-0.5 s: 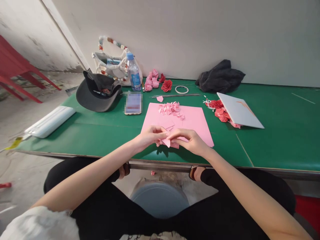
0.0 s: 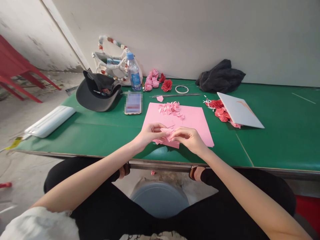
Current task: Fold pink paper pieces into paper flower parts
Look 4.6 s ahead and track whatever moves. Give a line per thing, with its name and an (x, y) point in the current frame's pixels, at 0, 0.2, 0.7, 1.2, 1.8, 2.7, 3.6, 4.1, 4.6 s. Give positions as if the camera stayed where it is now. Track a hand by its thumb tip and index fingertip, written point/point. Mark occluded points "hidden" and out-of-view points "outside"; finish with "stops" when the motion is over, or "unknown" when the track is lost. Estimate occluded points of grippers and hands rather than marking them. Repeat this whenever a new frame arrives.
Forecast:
small folded pink paper piece: (168, 135) (170, 134) (170, 134) (171, 132) (170, 137) (172, 137) stops
left hand: (171, 134)/(168, 132) (171, 133)/(169, 131) (172, 133)/(169, 132) (173, 141)/(168, 136) (175, 139)/(172, 141) (175, 138)/(173, 139) (175, 138)/(173, 142) (174, 138)/(173, 141) (174, 135)/(172, 139)
right hand: (172, 139)/(170, 140) (171, 139)/(174, 137) (170, 139)/(175, 136) (171, 135)/(172, 128) (173, 135)/(172, 134) (178, 139)/(169, 137) (173, 135)/(174, 138) (173, 134)/(176, 139) (168, 138)/(177, 144)

